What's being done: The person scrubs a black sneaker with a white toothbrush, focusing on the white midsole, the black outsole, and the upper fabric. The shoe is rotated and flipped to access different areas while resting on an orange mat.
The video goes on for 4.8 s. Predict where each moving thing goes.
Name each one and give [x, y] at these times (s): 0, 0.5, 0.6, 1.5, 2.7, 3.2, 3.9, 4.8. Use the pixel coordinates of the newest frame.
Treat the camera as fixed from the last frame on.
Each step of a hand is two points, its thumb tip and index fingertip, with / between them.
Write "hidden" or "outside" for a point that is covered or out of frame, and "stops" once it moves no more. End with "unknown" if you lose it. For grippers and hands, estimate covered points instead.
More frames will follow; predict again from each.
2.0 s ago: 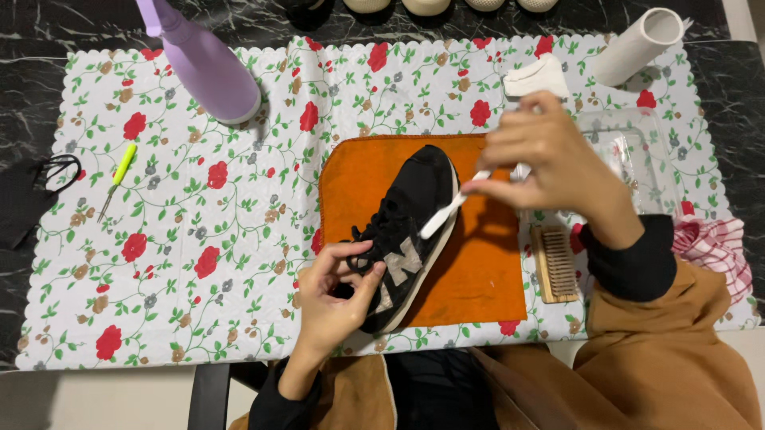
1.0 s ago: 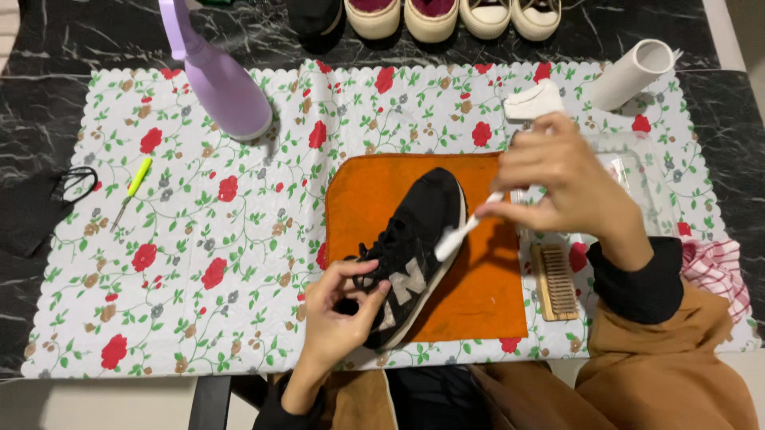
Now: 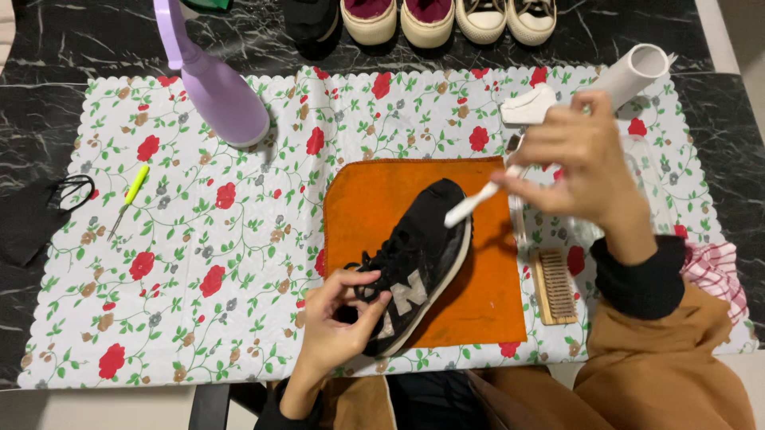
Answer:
black sneaker with N logo: [409, 268] [411, 269] [409, 268] [411, 269] [403, 270] [396, 265] [400, 263] [390, 260]
white toothbrush: [490, 189] [496, 195] [500, 190] [491, 205] [495, 195] [487, 189] [464, 220] [617, 172]
left hand: [385, 294]/[377, 281] [389, 295]/[381, 282] [389, 294]/[381, 281] [391, 296]/[382, 284] [380, 294]/[371, 280] [371, 290]/[361, 277] [383, 291]/[373, 279] [379, 295]/[382, 280]
right hand: [493, 180]/[507, 176] [496, 179]/[517, 180] [500, 172]/[518, 173] [484, 193]/[510, 189] [491, 179]/[508, 182] [482, 164]/[508, 171] [457, 204]/[493, 204] [625, 165]/[630, 190]

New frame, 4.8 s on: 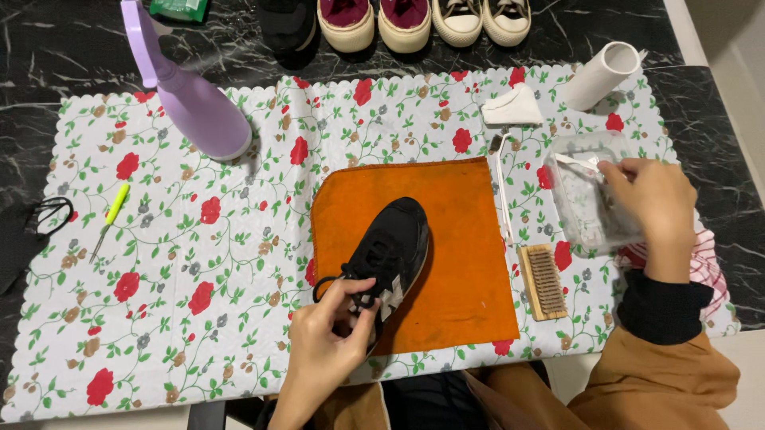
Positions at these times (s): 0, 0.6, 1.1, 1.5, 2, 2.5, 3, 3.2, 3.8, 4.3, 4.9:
black sneaker with N logo: [380, 270] [379, 284] [379, 283] [378, 282] [376, 283] [376, 284] [376, 286] [376, 286] [375, 287] [369, 270] [376, 282]
white toothbrush: [598, 168] [466, 218] [463, 197] [468, 183] [470, 190] [464, 209] [467, 203] [470, 198] [473, 200] [631, 172] [608, 168]
left hand: [371, 305]/[373, 290] [367, 298]/[369, 288] [364, 295]/[364, 285] [365, 296]/[366, 286] [362, 295]/[362, 284] [362, 294]/[362, 283] [364, 294]/[362, 284] [365, 294]/[363, 285] [362, 297]/[364, 285] [350, 325]/[364, 310] [356, 327]/[378, 320]
right hand: [605, 162]/[612, 186] [468, 223]/[477, 217] [463, 198]/[467, 195] [469, 185]/[475, 181] [467, 195]/[475, 192] [462, 211]/[471, 211] [465, 205]/[479, 202] [466, 201]/[482, 198] [473, 202]/[482, 200] [641, 171]/[655, 178] [622, 168]/[619, 190]

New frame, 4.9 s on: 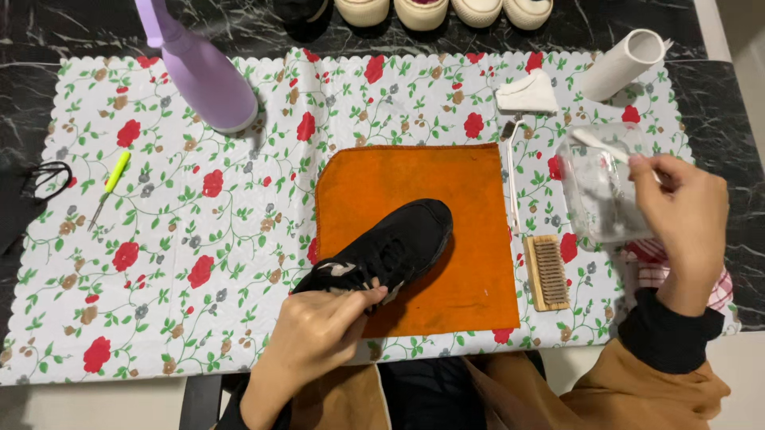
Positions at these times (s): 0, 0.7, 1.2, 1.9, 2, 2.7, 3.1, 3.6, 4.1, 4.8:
black sneaker with N logo: [379, 259] [396, 260] stops
white toothbrush: [622, 156] [496, 201] [500, 194] [493, 198] [492, 197] [487, 189] [489, 191] [478, 201] [490, 208] [617, 166]
left hand: [357, 304]/[379, 298] [387, 296]/[403, 294] [386, 294]/[401, 295] [387, 297]/[401, 294] [389, 297]/[402, 293] [388, 295]/[400, 294] [388, 297]/[403, 292] [389, 296]/[400, 294] [385, 298]/[400, 292] [399, 303]/[401, 287]
right hand: [636, 157]/[631, 181] [494, 202]/[504, 196] [502, 191]/[515, 190] [493, 195]/[500, 192] [489, 199]/[498, 196] [485, 185]/[493, 188] [487, 187]/[500, 197] [482, 200]/[483, 204] [493, 208]/[497, 215] [636, 163]/[622, 187]

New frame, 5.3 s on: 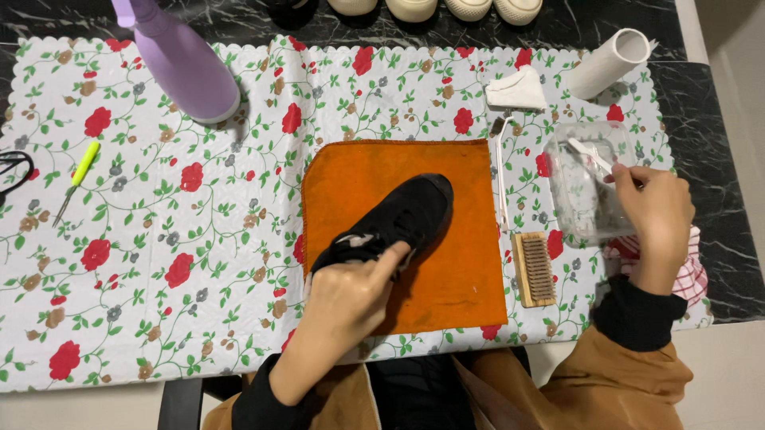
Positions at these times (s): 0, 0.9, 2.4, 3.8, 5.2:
white toothbrush: [607, 167] [459, 197] [455, 198] [451, 186] [445, 173]
left hand: [366, 278]/[401, 248] [381, 279]/[387, 247] [385, 276]/[388, 244] [386, 278]/[388, 247] [391, 280]/[386, 249]
right hand: [620, 167]/[613, 184] [461, 192]/[471, 183] [457, 198]/[470, 185] [455, 184]/[464, 177] [449, 171]/[454, 174]

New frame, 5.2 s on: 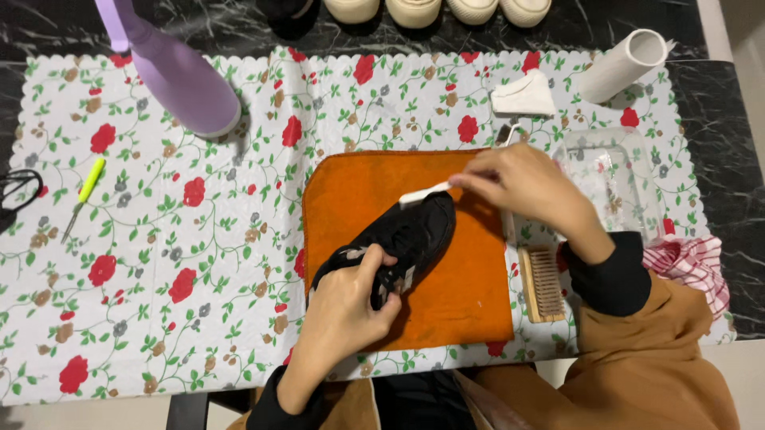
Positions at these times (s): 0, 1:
white toothbrush: [448, 185] [465, 211]
right hand: [452, 184]/[458, 185] [474, 218]/[467, 218]

